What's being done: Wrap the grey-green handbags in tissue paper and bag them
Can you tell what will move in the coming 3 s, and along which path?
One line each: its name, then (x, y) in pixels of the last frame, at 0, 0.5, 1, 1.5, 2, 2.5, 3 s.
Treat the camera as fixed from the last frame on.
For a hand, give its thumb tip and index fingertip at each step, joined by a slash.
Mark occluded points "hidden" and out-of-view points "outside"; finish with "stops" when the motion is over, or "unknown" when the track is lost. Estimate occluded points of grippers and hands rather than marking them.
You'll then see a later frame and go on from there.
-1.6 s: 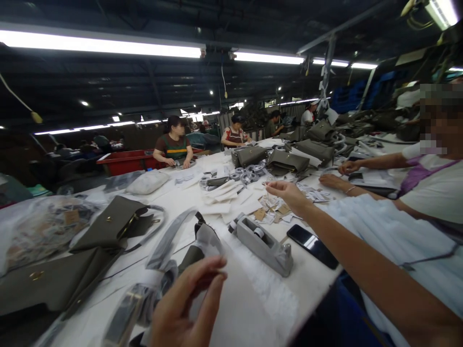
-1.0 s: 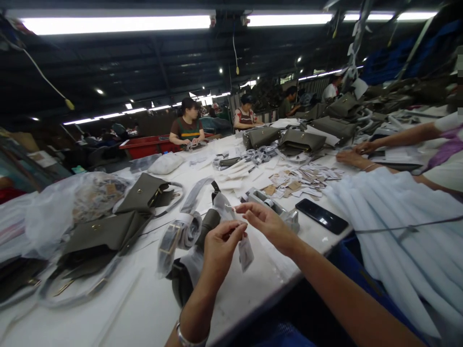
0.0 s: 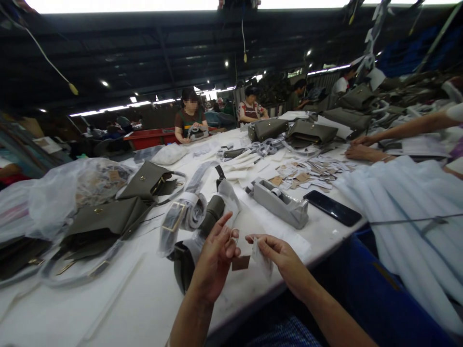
brown and white hang tag with string: (252, 259) (242, 286) hidden hidden hidden (188, 270) (166, 266)
left hand: (231, 228)/(231, 215) (217, 245)/(219, 234) (199, 266)/(199, 249) (172, 241)/(179, 238) (171, 236)/(174, 241) (133, 256)/(137, 248) (143, 278)/(152, 251)
right hand: (258, 239)/(249, 243) (243, 264)/(235, 267) (225, 268)/(222, 270) (191, 240)/(193, 242) (183, 243)/(182, 239) (193, 259)/(190, 247) (178, 264)/(163, 265)

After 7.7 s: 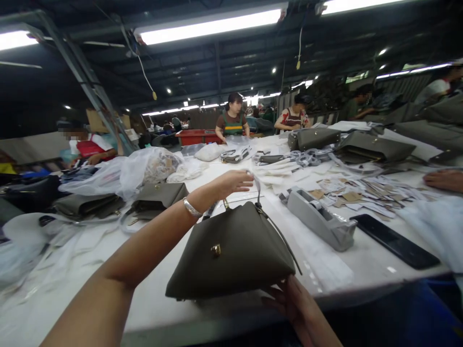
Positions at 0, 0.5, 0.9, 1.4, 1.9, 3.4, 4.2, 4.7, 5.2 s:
grey-green handbag with gold clasp: (231, 253) (235, 252) (230, 250) (228, 251) (231, 250) (207, 263) (221, 260) (229, 254) (225, 258)
white tissue paper sheet: (127, 255) (127, 255) (127, 255) (127, 255) (127, 255) (127, 255) (171, 238) (221, 253) (225, 238)
left hand: (260, 177)/(258, 178) (200, 269)/(204, 241) (225, 283)/(228, 248) (228, 286)/(226, 250) (214, 275)/(231, 259) (230, 305)/(232, 271) (234, 302)/(234, 268) (229, 297)/(232, 277) (229, 297)/(238, 268)
right hand: (290, 275)/(271, 263) (280, 274)/(274, 245) (245, 241)/(242, 233) (227, 239)/(242, 249) (264, 265)/(242, 253) (160, 261)/(152, 255) (212, 223)/(198, 230) (243, 255)/(254, 252) (256, 257)/(231, 246)

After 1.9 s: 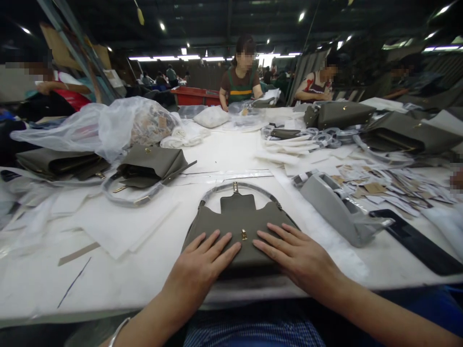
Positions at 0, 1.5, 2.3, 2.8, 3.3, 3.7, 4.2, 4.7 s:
grey-green handbag with gold clasp: (242, 241) (214, 258) (232, 254) (237, 242) (233, 247) (239, 246) (242, 244) (248, 240)
white tissue paper sheet: (127, 225) (127, 225) (172, 220) (233, 246) (236, 224) (236, 246) (240, 241) (247, 233)
left hand: (217, 260)/(238, 246) (235, 297)/(240, 262) (239, 291)/(243, 258) (233, 284)/(237, 263) (232, 283)/(247, 257) (231, 285)/(237, 262) (234, 283)/(245, 259) (247, 260)/(254, 244)
right hand: (277, 255)/(254, 242) (152, 240)/(142, 232) (220, 205)/(201, 213) (260, 250)/(269, 243) (268, 247)/(239, 231) (276, 269)/(238, 255) (257, 276)/(238, 247) (259, 278)/(240, 247)

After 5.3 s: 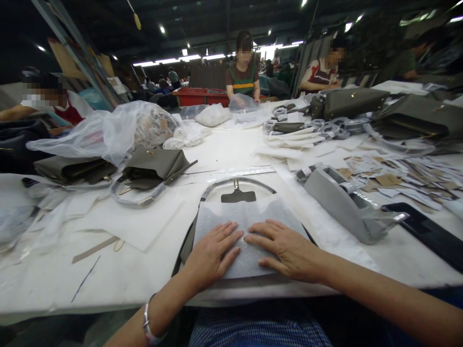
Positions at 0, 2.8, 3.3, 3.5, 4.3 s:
grey-green handbag with gold clasp: (242, 241) hidden hidden (240, 218) (244, 234)
white tissue paper sheet: (242, 238) hidden hidden (247, 212) (249, 230)

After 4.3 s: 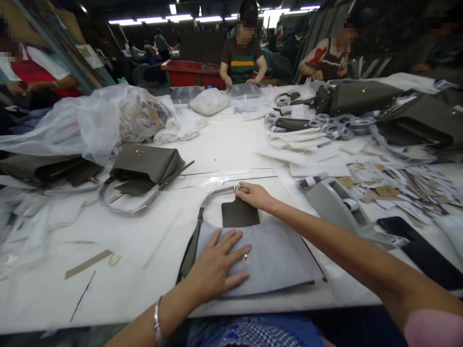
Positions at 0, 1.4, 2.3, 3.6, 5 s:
grey-green handbag with gold clasp: (246, 253) (242, 264) (242, 259) (246, 257) (241, 260)
white tissue paper sheet: (253, 256) (246, 271) (243, 267) (252, 264) (247, 267)
left hand: (244, 279)/(252, 249) (235, 286)/(251, 282) (229, 282)/(247, 280) (228, 281)/(240, 278) (222, 287)/(240, 282)
right hand: (238, 194)/(236, 185) (256, 268)/(243, 254) (250, 262)/(242, 250) (271, 188)/(267, 183) (271, 283)/(254, 260)

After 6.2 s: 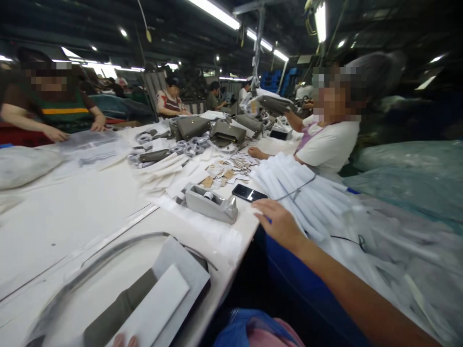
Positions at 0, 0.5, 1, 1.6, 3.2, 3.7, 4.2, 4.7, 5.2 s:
grey-green handbag with gold clasp: hidden hidden (131, 335) (135, 341) hidden hidden (121, 340) (112, 329) (106, 335)
white tissue paper sheet: hidden hidden (136, 342) (136, 335) hidden hidden (128, 339) (103, 339) (96, 345)
flat white foam pad: hidden hidden (126, 341) (129, 332) hidden hidden hidden outside outside
white foam roll: hidden (332, 213) (247, 302) (194, 310) hidden hidden hidden hidden hidden
right hand: (259, 215)/(253, 208) (330, 216)/(331, 211) (283, 287)/(273, 283) (178, 342)/(172, 345) unknown

